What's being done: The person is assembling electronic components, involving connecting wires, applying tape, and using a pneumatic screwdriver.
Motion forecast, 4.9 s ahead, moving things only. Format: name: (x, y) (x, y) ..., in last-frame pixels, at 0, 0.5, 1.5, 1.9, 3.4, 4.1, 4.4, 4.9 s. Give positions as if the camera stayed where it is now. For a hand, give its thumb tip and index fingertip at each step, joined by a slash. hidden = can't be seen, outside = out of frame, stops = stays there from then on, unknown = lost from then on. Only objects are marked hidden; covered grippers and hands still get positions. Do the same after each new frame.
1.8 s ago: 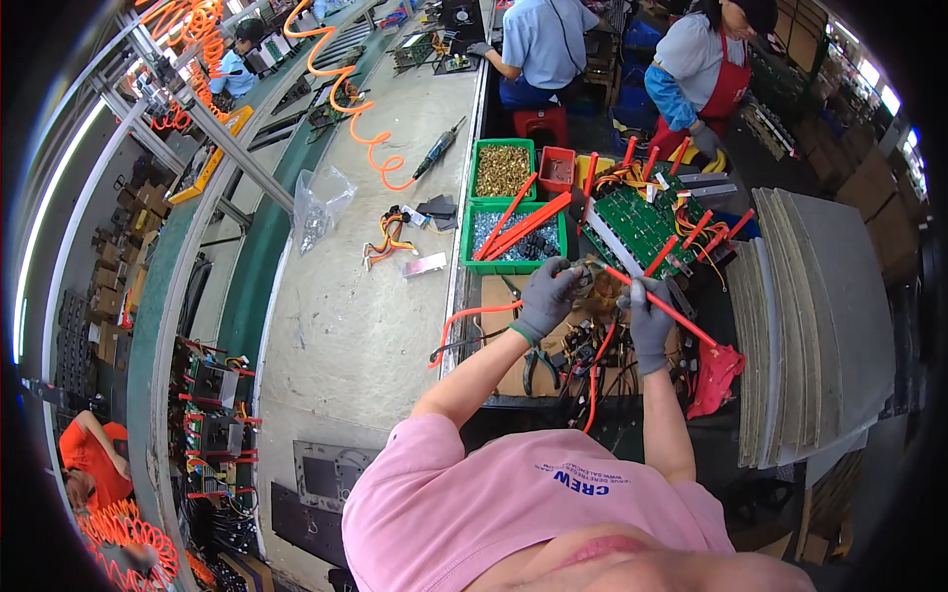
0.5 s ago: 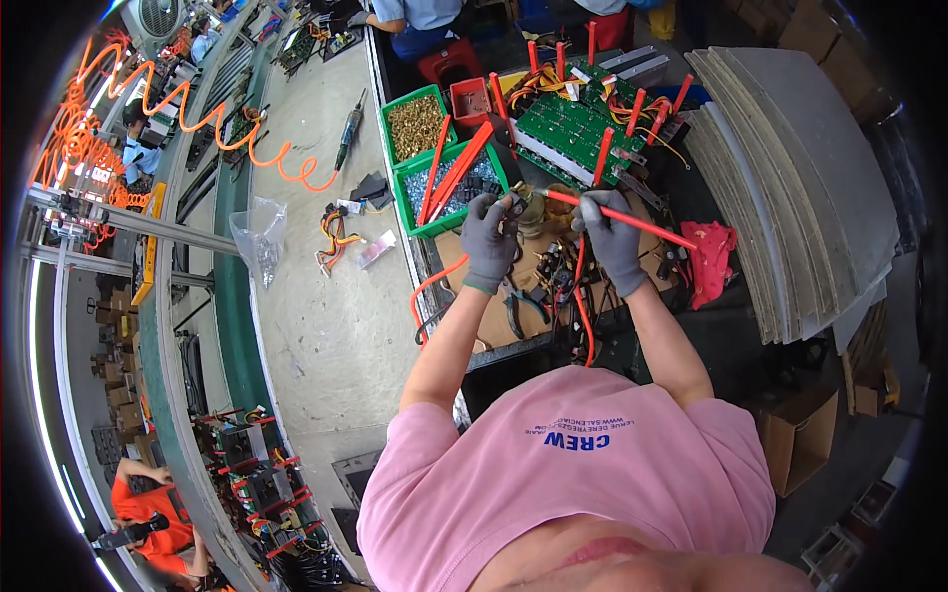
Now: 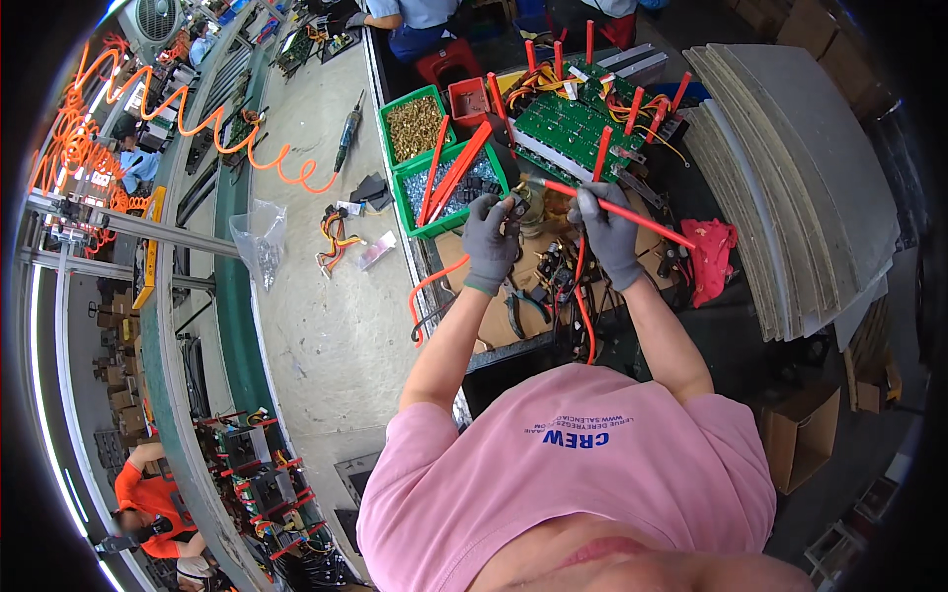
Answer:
red-handled brush: (612, 207) (606, 208) (610, 220) (613, 219) (607, 220) (612, 232) (611, 231) (614, 219)
left hand: (512, 219)/(508, 199) (510, 218)/(502, 199) (514, 217)/(503, 199) (516, 217)/(507, 199) (514, 213)/(503, 194) (501, 200)/(491, 188) (496, 196)/(491, 185) (494, 198)/(500, 196)
right hand: (582, 197)/(580, 196) (577, 197)/(576, 195) (580, 205)/(578, 203) (581, 205)/(579, 204) (577, 208)/(576, 207) (577, 215)/(576, 211) (579, 217)/(578, 214) (583, 208)/(581, 204)

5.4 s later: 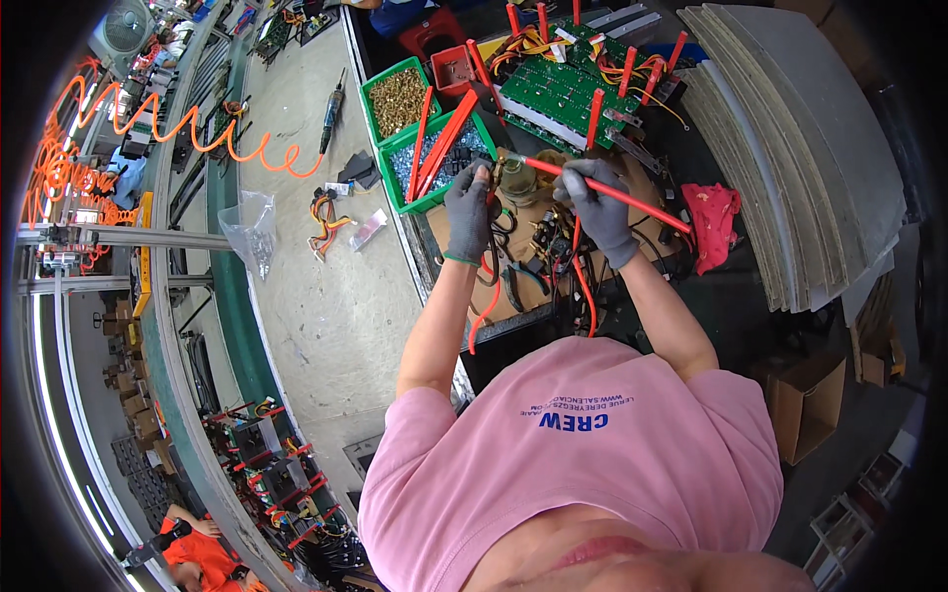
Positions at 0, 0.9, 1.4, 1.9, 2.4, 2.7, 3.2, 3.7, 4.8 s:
red-handled brush: (610, 189) (611, 192) (610, 191) (603, 198) (603, 203) (605, 207) (605, 213) (608, 211) (617, 212)
left hand: (480, 168)/(488, 166) (481, 169)/(489, 168) (483, 171)/(487, 169) (486, 171)/(488, 168) (490, 173)/(487, 167) (489, 177)/(487, 171) (489, 177)/(496, 176) (487, 175)/(490, 171) (488, 178)/(509, 181)

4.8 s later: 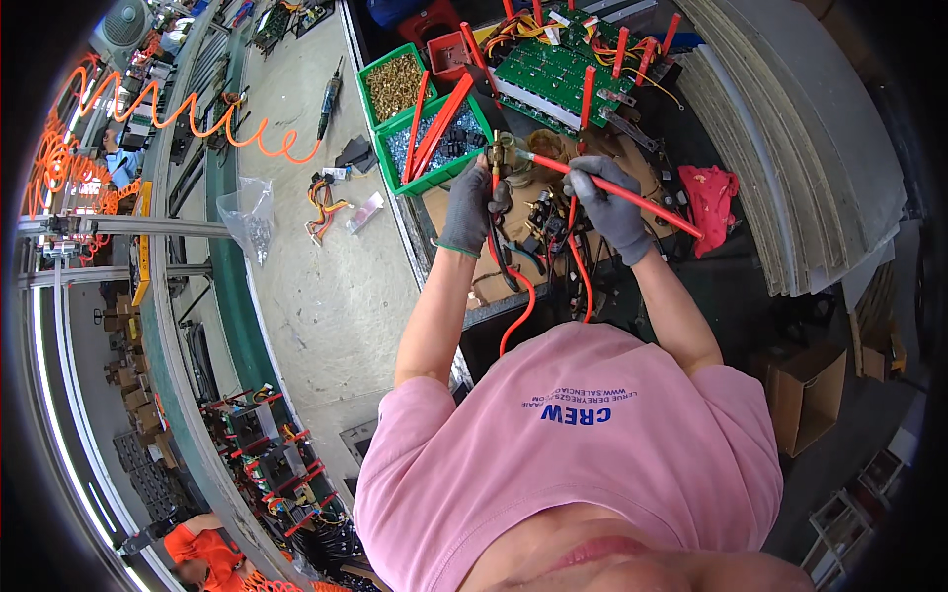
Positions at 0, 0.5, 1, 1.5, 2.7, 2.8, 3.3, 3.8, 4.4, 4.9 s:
red-handled brush: (610, 186) (612, 180) (601, 176) (598, 184) (609, 176) (605, 177) (614, 178) (614, 168) (631, 152) (583, 124)
black valve assembly with brass fitting and red cable: (495, 200) (494, 197) (490, 193) (488, 189) (496, 197) (496, 199) (499, 201) (493, 207) (486, 206) (473, 190)
left hand: (481, 156)/(502, 159) (485, 157)/(510, 169) (472, 152)/(494, 155) (471, 149)/(472, 149) (483, 154)/(483, 157) (485, 152)/(484, 156) (488, 157)/(490, 160) (486, 167)/(487, 172) (478, 172)/(479, 173) (483, 187)/(465, 169)
right hand: (574, 175)/(570, 167) (577, 170)/(572, 163) (568, 167)/(562, 161) (564, 172)/(560, 168) (574, 166)/(571, 160) (571, 167)/(568, 161) (581, 167)/(577, 163) (582, 160)/(579, 155) (598, 143)/(595, 139) (559, 130)/(565, 127)

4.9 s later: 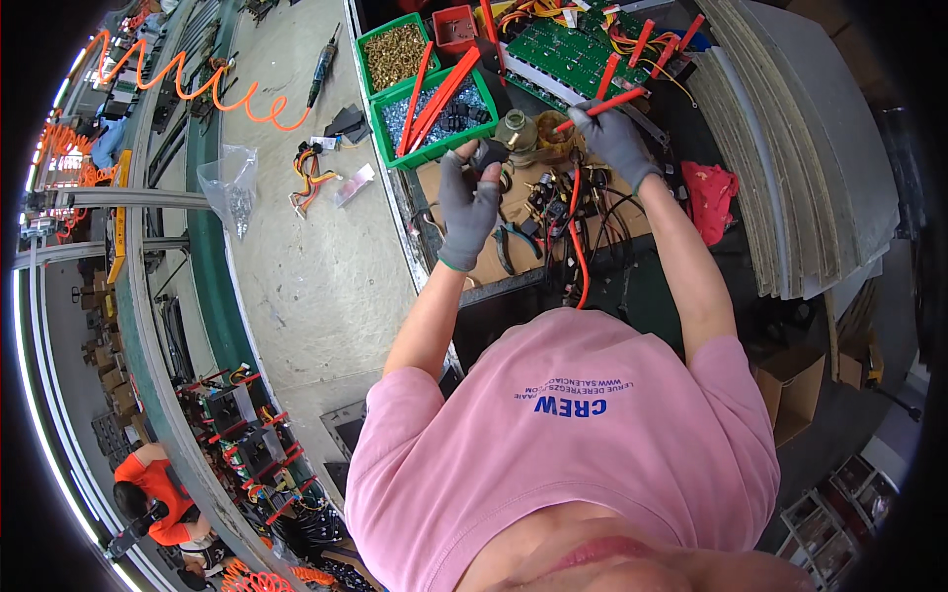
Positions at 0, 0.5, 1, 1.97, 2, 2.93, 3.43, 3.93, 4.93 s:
black valve assembly with brass fitting and red cable: (483, 166) (495, 183) (532, 186) (726, 255) (720, 255) (654, 203) (658, 160) (688, 230) (734, 274)
red cloth rag: (709, 200) (709, 200) (711, 199) (785, 344) (778, 341) (792, 295) (803, 297) (830, 323) (825, 373)
left hand: (494, 164)/(476, 143) (506, 189)/(488, 163) (542, 200)/(511, 160) (733, 218)/(733, 216) (729, 216)/(729, 214) (649, 158)/(663, 159) (659, 114)/(673, 120) (702, 188)/(708, 201) (754, 262)/(751, 251)
right hand: (573, 113)/(577, 111) (633, 194)/(641, 184) (707, 205)/(719, 207) (764, 294)/(752, 267) (765, 293)/(752, 267) (737, 263)/(765, 236) (737, 240)/(757, 213) (775, 227)/(757, 178) (802, 328)/(796, 308)

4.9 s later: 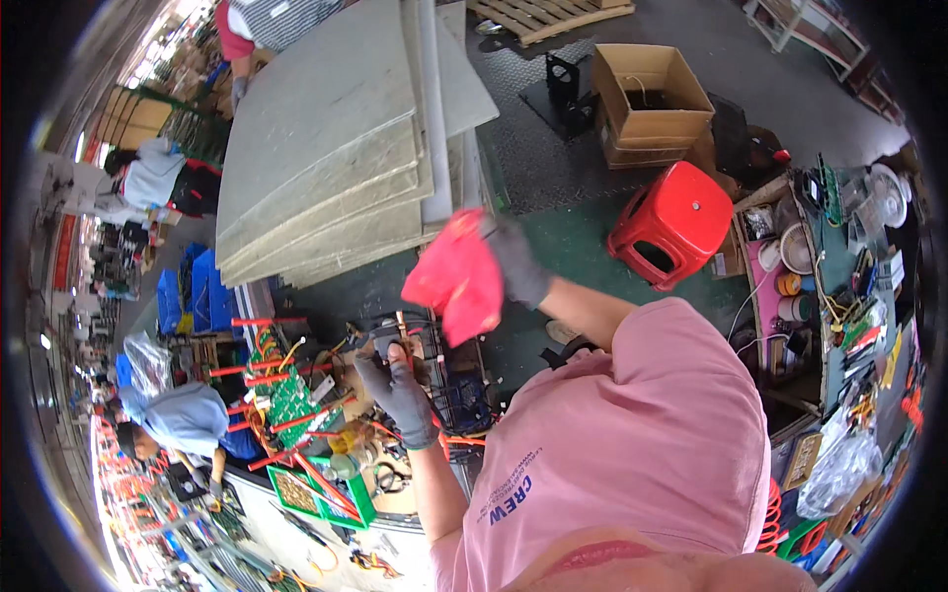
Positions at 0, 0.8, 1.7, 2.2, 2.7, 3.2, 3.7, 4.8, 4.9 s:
black valve assembly with brass fitting and red cable: (400, 370) (411, 349) (575, 107) (550, 33) (533, 8) (562, 14) (595, 13) (577, 2) outside
red cloth rag: (458, 277) (718, 133) (732, 114) (713, 84) (708, 82) (659, 41) (652, 0) (605, 11) (591, 5)
left hand: (387, 346)/(381, 345) (375, 328)/(380, 325) (557, 76)/(557, 89) (534, 15)/(540, 29) outside/(525, 6) (561, 3)/(562, 13) (598, 5)/(608, 18) (581, 2)/outside (571, 1)/outside
right hand: (476, 219)/(457, 227) (745, 124)/(730, 114) (738, 94)/(734, 92) (713, 70)/(715, 73) (706, 69)/(708, 72) (651, 35)/(653, 35) outside (587, 3)/(583, 5) outside

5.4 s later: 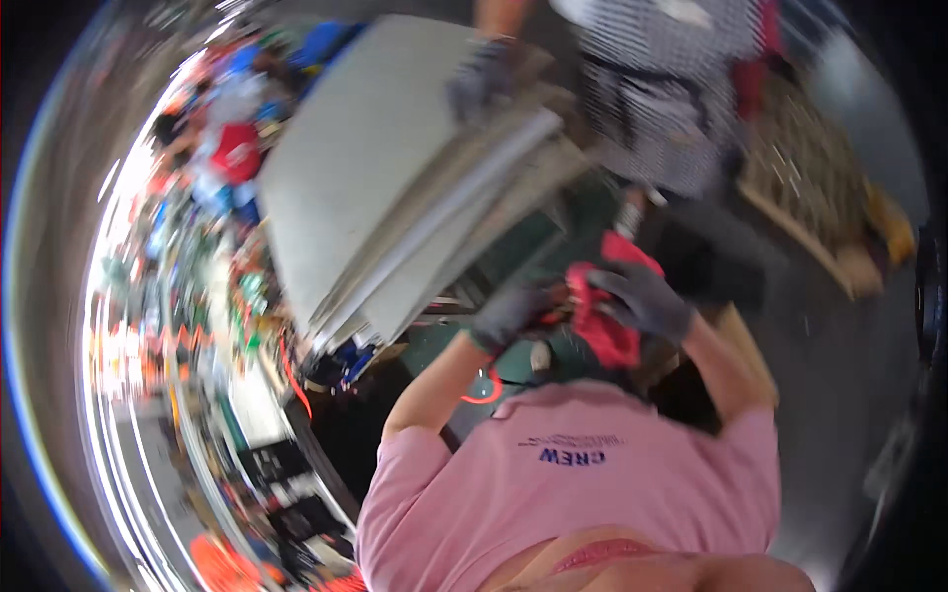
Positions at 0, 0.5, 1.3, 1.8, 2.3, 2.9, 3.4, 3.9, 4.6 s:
black valve assembly with brass fitting and red cable: (544, 317) (486, 329) (392, 401) (338, 477) (370, 574) outside outside outside outside
red cloth rag: (607, 303) (548, 300) (453, 356) (365, 439) (384, 535) (429, 591) outside outside (363, 586)
left hand: (564, 301)/(573, 283) (510, 313)/(527, 313) (397, 398)/(377, 385) (497, 563)/(507, 571) (566, 585)/outside (524, 591)/(529, 591) outside outside outside
right hand: (597, 307)/(588, 277) (529, 322)/(531, 307) (415, 367)/(422, 364) (343, 441)/(349, 446) (374, 536)/(382, 536) outside/(439, 591) outside outside (375, 588)/(376, 584)

